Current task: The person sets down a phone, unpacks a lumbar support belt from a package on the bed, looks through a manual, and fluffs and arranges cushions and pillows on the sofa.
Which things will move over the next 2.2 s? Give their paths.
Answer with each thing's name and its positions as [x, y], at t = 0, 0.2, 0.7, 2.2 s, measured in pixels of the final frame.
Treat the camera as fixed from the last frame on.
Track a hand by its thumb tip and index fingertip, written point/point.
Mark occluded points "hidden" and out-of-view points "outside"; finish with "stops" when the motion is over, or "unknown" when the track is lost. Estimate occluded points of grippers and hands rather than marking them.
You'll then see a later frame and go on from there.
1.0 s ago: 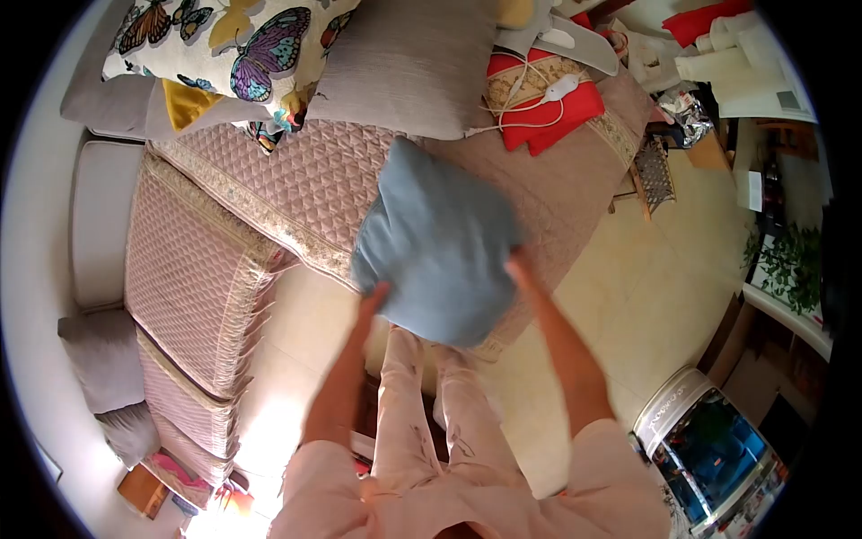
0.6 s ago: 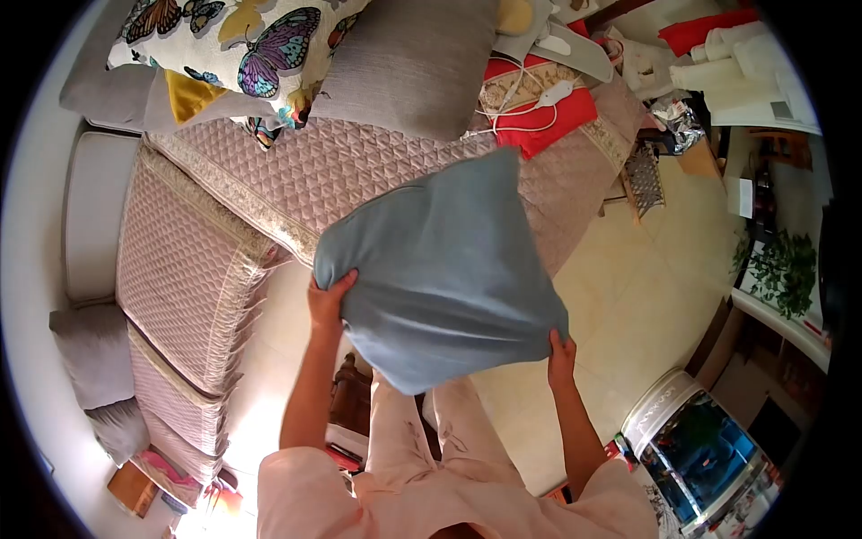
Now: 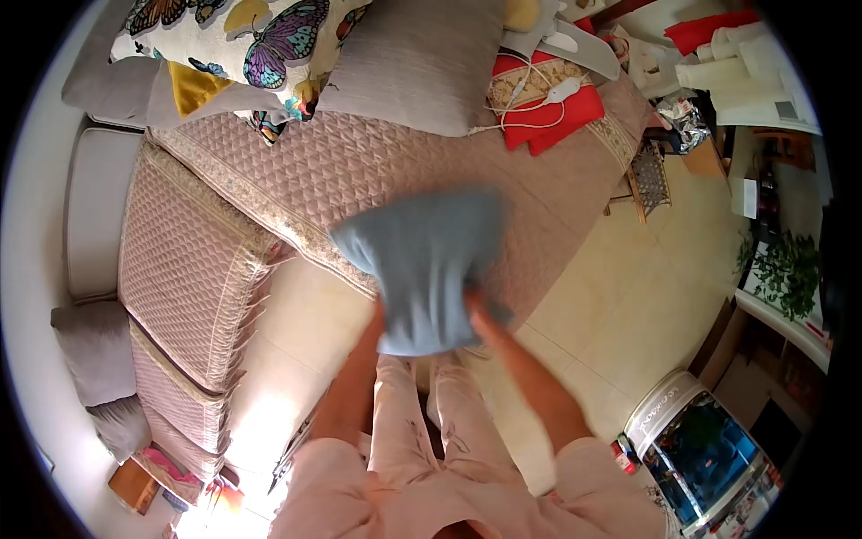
blue-gray cushion: [424, 265] [432, 276] [448, 265] [517, 414]
left hand: [359, 285]/[363, 282] [381, 296]/[384, 290] [376, 287]/[362, 272] [445, 464]/[431, 461]
right hand: [485, 290]/[490, 282] [486, 298]/[485, 295] [530, 299]/[528, 298] [517, 436]/[529, 430]

